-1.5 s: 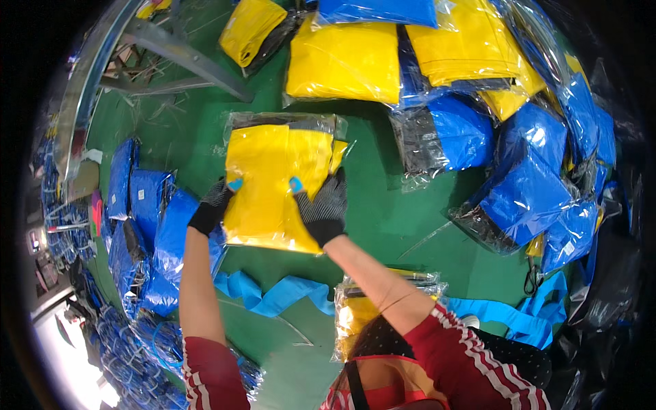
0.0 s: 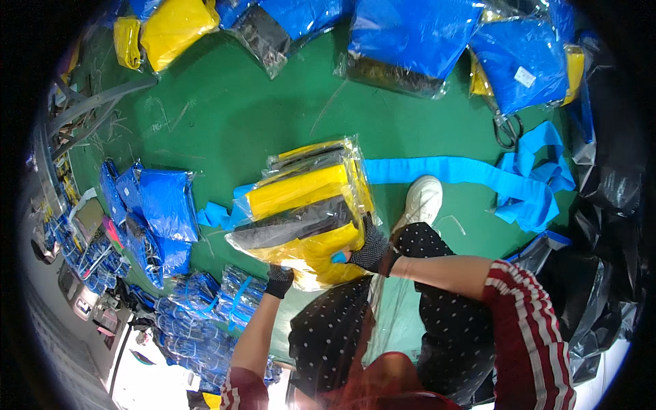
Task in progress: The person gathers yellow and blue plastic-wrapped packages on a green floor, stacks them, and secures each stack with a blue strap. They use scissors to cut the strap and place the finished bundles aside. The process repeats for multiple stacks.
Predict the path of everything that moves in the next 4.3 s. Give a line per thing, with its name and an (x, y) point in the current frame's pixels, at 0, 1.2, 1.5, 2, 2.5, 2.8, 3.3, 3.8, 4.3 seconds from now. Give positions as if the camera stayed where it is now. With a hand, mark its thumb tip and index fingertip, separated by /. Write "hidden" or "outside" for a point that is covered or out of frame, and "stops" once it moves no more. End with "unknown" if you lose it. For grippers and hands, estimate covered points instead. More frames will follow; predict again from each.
yellow plastic-wrapped packages: (304, 242) (308, 189) (308, 187) (308, 187) (308, 187) (308, 187) (308, 187) hidden hidden
yellow plastic-wrapped package: (176, 29) (176, 29) (176, 29) (189, 85) hidden hidden hidden hidden hidden
yellow plastic-wrapped package with white label: outside outside outside outside (214, 121) (215, 124) (193, 96) (289, 255) (309, 236)
stack of yellow wrapped packages: (308, 184) (311, 176) (320, 177) stops
left hand: (280, 252)/(286, 246) (264, 186)/(270, 178) (240, 150)/(228, 140) (207, 124)/(211, 111) (202, 155)/(188, 149) (192, 128)/(190, 122) (143, 129)/(168, 111) (233, 282)/(247, 257) (285, 250)/(273, 239)
right hand: (336, 259)/(352, 210) (344, 156)/(351, 151) (315, 59)/(348, 34) outside (223, 119)/(234, 105) (234, 113)/(265, 103) (192, 68)/(205, 46) (327, 248)/(337, 196) (340, 235)/(355, 207)

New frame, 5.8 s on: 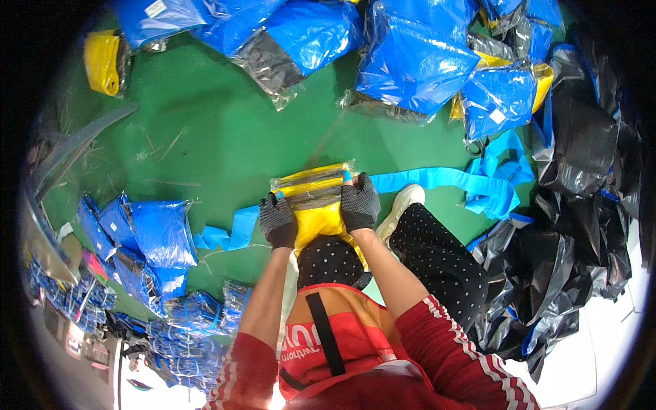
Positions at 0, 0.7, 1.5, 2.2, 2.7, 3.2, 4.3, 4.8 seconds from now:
yellow plastic-wrapped package with white label: (319, 213) (341, 211) (316, 242) (316, 242) (316, 242) (316, 242) (316, 242) hidden
stack of yellow wrapped packages: (318, 200) (333, 202) (313, 228) (313, 228) (313, 228) (313, 228) (313, 228) (320, 194)
long blue fabric strap: (430, 177) (430, 177) (423, 200) (363, 210) (360, 229) (341, 247) (334, 244) (344, 186)
left hand: (281, 197)/(274, 196) (291, 190)/(285, 183) (221, 257)/(228, 251) (359, 273)/(347, 257) (352, 316)/(336, 310) (338, 305)/(332, 295) (323, 306)/(324, 297) (328, 252)/(321, 242)
right hand: (346, 179)/(351, 183) (361, 234)/(365, 226) (416, 210)/(406, 200) (366, 254)/(349, 252) (504, 257)/(508, 249) (377, 253)/(377, 253) (371, 246)/(361, 239) (316, 144)/(318, 136)

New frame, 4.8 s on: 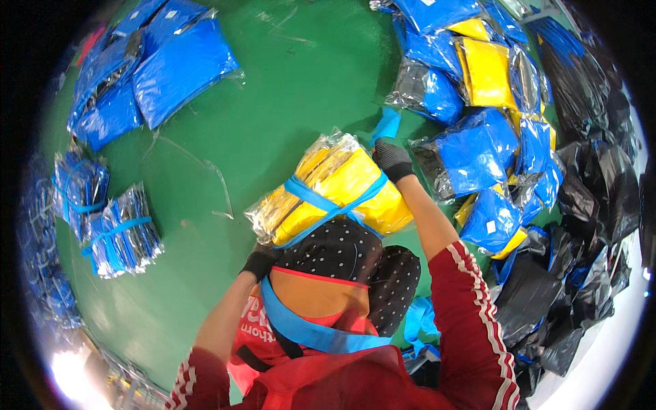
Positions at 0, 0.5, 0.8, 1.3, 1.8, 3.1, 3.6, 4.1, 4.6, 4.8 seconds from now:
stack of yellow wrapped packages: (330, 192) (320, 213) (316, 228) (316, 219) (324, 193) (340, 183) (340, 183) (340, 183) (338, 183) (334, 190)
long blue fabric strap: (338, 211) (323, 229) (314, 236) (312, 228) (346, 194) (304, 294) (325, 242) (337, 210) (332, 207) (329, 212)
left hand: (281, 251)/(278, 238) (262, 239)/(257, 233) (255, 247)/(251, 244) (258, 247)/(255, 246) (246, 180)/(246, 178) (228, 256)/(224, 240) (226, 229)/(235, 214) (324, 193)/(329, 185) (318, 182)/(310, 178) (302, 185)/(299, 176)
right hand: (374, 152)/(377, 150) (386, 197)/(386, 199) (372, 195)/(374, 199) (372, 191)/(369, 193) (403, 156)/(393, 163) (375, 244)/(376, 239) (383, 224)/(377, 233) (359, 158)/(341, 150) (348, 179)/(335, 171) (342, 178)/(330, 172)

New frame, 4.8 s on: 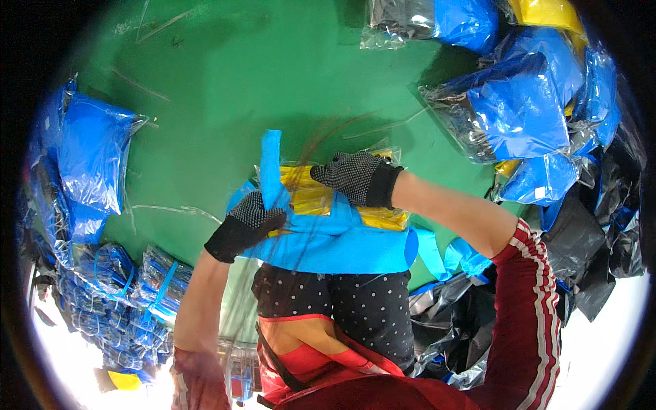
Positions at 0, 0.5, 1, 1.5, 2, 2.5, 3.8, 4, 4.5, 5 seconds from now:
stack of yellow wrapped packages: (328, 197) (319, 196) (328, 198) (314, 194) stops
long blue fabric strap: (328, 236) (322, 230) (333, 220) (354, 220) (367, 221) (371, 247) (290, 263) (279, 290) (284, 293) (312, 277)
left hand: (284, 220)/(278, 195) (284, 198)/(281, 195) (316, 185)/(304, 179) (243, 325)/(233, 295) (226, 249)/(227, 237) (256, 219)/(245, 209) (295, 293)/(295, 283) (291, 347)/(283, 331) (193, 294)/(202, 276) (252, 254)/(270, 241)
right hand: (333, 179)/(315, 172) (340, 188)/(328, 184) (335, 189)/(332, 159) (352, 191)/(344, 177) (353, 283)/(367, 265) (336, 315)/(341, 306) (265, 243)/(262, 232) (263, 254)/(243, 237) (230, 301)/(243, 289) (262, 272)/(263, 256)

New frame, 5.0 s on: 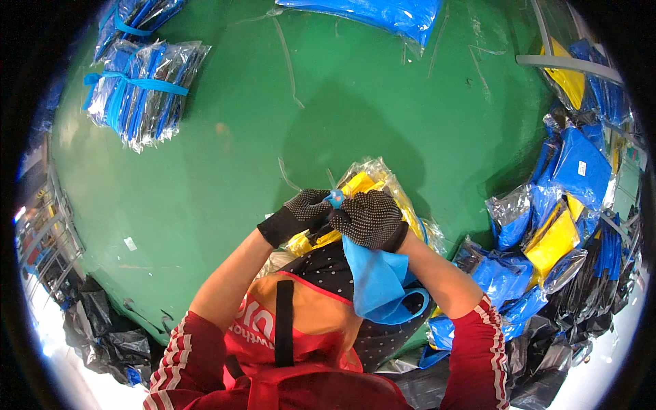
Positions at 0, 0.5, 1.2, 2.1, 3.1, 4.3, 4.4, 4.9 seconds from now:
long blue fabric strap: (374, 269) (385, 250) (391, 248) (352, 264) (347, 240) (398, 158) (392, 147) (384, 128)
left hand: (333, 200)/(340, 208) (323, 199)/(313, 197) (311, 183)/(316, 197) (293, 186)/(298, 191) (327, 156)/(322, 160) (336, 184)/(341, 186) (338, 188)/(341, 188) (323, 168)/(331, 177)
right hand: (336, 224)/(341, 214) (396, 252)/(389, 241) (377, 225)/(378, 201) (338, 252)/(324, 245) (369, 242)/(362, 234) (477, 153)/(479, 125) (489, 160)/(496, 145) (564, 214)/(574, 199)

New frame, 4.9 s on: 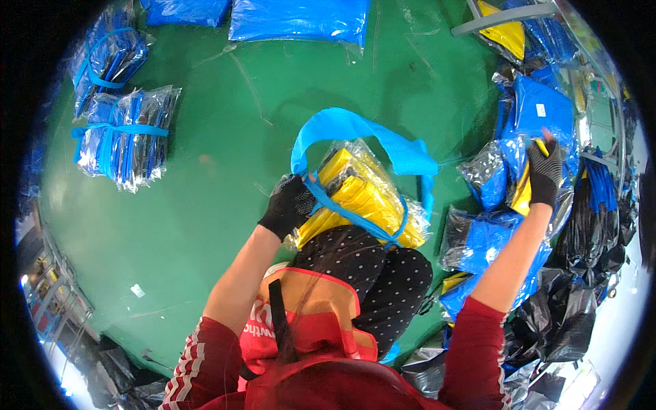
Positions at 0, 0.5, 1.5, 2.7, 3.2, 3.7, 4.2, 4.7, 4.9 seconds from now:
long blue fabric strap: (343, 125) (313, 152) (329, 219) (321, 199) (321, 206) (318, 201) (324, 212) (322, 197) (316, 195)
left hand: (299, 173)/(308, 179) (295, 174)/(303, 174) (324, 209)/(324, 196) (314, 191)/(320, 179) (334, 214)/(335, 191) (304, 203)/(306, 191) (309, 211)/(307, 201) (301, 186)/(304, 177) (304, 174)/(302, 163)
right hand: (528, 151)/(534, 135) (312, 183)/(321, 187) (342, 221)/(336, 211) (343, 210)/(338, 206) (339, 216)/(335, 209) (341, 216)/(343, 213) (354, 228)/(348, 219) (346, 226)/(339, 216) (335, 226)/(337, 225)

